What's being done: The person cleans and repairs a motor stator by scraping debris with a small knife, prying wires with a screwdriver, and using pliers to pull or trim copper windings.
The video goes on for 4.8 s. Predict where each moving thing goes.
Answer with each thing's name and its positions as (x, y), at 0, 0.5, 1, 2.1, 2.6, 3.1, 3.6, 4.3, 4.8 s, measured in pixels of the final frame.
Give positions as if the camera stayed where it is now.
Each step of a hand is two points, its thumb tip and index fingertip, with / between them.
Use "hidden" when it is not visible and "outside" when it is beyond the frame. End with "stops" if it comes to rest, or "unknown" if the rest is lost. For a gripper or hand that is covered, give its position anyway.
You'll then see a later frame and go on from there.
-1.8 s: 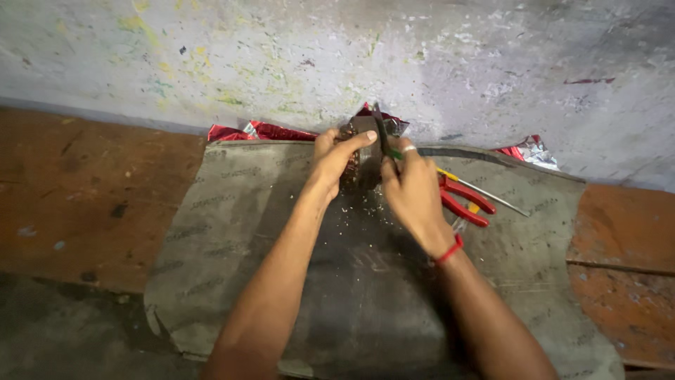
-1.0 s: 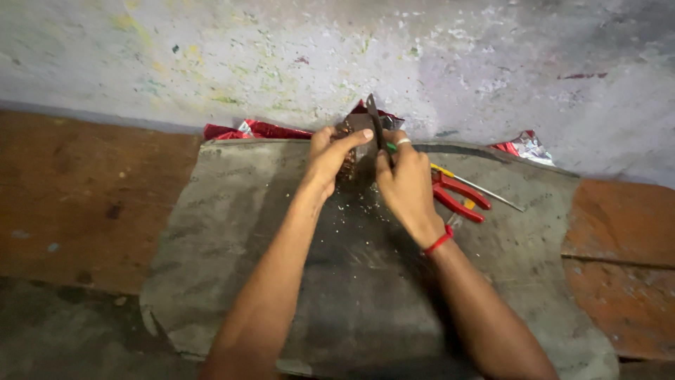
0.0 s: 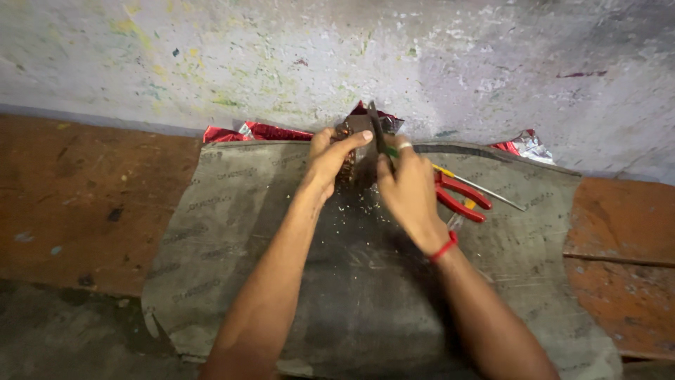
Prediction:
flat metal knife blade: (379, 132) (377, 131) (378, 140) (391, 112) (382, 123) (394, 134) (385, 144) (379, 136) (377, 135)
left hand: (369, 135)/(361, 135) (366, 135)/(358, 133) (366, 133)/(356, 132) (348, 132)/(347, 134) (347, 130)/(350, 137) (353, 135)/(362, 124) (369, 136)/(365, 130) (369, 133)/(365, 126) (368, 131)/(363, 128)
right hand: (384, 155)/(386, 136) (383, 160)/(384, 140) (383, 169)/(384, 149) (410, 139)/(406, 139) (410, 139)/(402, 140) (401, 147)/(407, 127) (381, 160)/(391, 149) (380, 158)/(385, 138) (381, 158)/(382, 139)

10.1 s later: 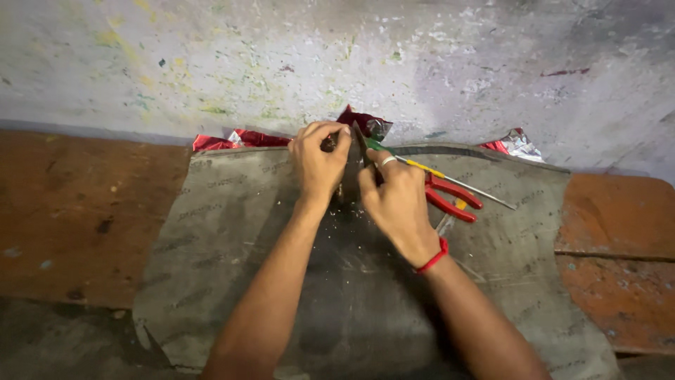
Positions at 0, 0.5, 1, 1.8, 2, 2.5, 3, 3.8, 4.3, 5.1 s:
flat metal knife blade: (363, 147) (355, 133) (359, 143) (362, 146) (358, 136) (360, 143) (361, 146) (361, 139) (358, 133) (370, 121)
left hand: (346, 129)/(343, 128) (345, 129)/(342, 127) (343, 128)/(341, 126) (344, 129)/(341, 126) (344, 131)/(343, 126) (345, 132)/(343, 129) (345, 130)/(343, 128) (345, 129)/(343, 128) (345, 132)/(343, 130) (324, 139)/(312, 140)
right hand: (369, 169)/(370, 149) (363, 155)/(362, 135) (370, 165)/(368, 151) (372, 167)/(370, 153) (366, 158)/(365, 143) (368, 165)/(366, 150) (370, 168)/(369, 153) (369, 161)/(367, 146) (365, 157)/(367, 141) (389, 146)/(381, 149)

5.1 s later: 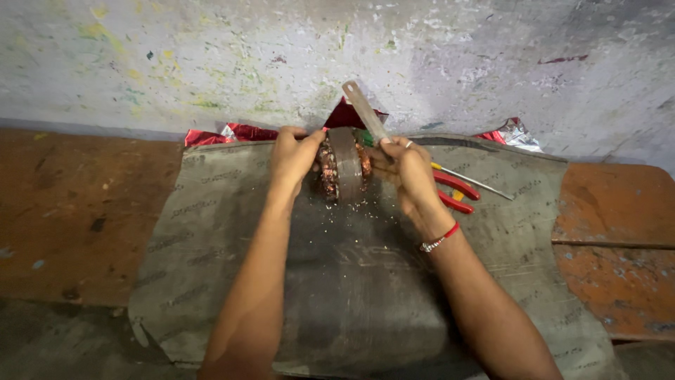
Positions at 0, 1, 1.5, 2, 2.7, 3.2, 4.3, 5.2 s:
flat metal knife blade: (367, 115) (365, 119) (360, 139) (353, 135) (356, 134) stops
left hand: (320, 134)/(308, 135) (331, 137)/(310, 120) (341, 133)/(340, 126) stops
right hand: (386, 140)/(378, 144) (390, 142)/(387, 144) (362, 163)/(366, 139) (363, 162)/(361, 142) (366, 161)/(362, 140) (364, 158)/(362, 138) (367, 155)/(366, 138) (365, 160)/(368, 134)

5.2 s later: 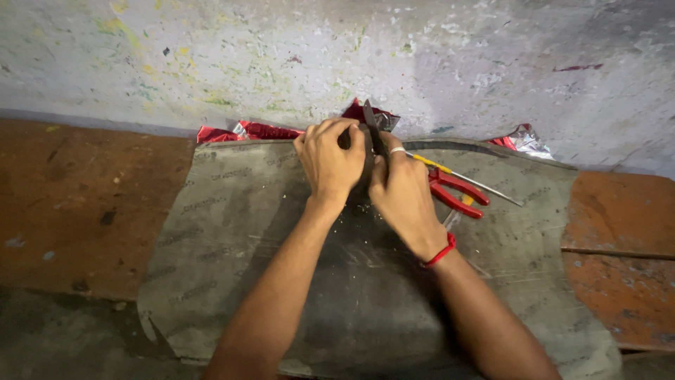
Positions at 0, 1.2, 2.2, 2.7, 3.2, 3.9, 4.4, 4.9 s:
flat metal knife blade: (373, 129) (373, 140) (377, 136) (373, 129) (378, 142) (369, 125) (373, 137) (371, 127)
right hand: (380, 159)/(383, 133) (383, 168)/(382, 146) (387, 160)/(386, 143) (382, 152)/(381, 135) (388, 168)/(385, 148) (380, 154)/(378, 133) (381, 167)/(379, 149) (379, 154)/(378, 136)

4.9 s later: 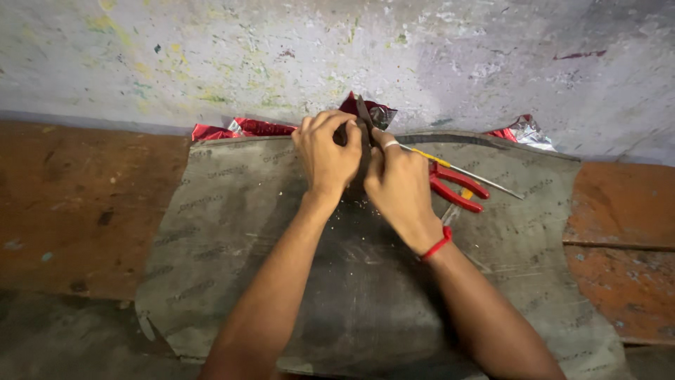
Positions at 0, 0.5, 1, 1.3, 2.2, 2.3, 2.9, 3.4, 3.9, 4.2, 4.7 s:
right hand: (377, 149)/(375, 131) (373, 147)/(373, 127) (379, 163)/(378, 143) (379, 160)/(379, 140) (376, 151)/(375, 133) (378, 153)/(378, 135) (377, 150)/(375, 132) (379, 154)/(375, 133) (379, 163)/(377, 141) (378, 160)/(375, 142) (379, 155)/(377, 134)

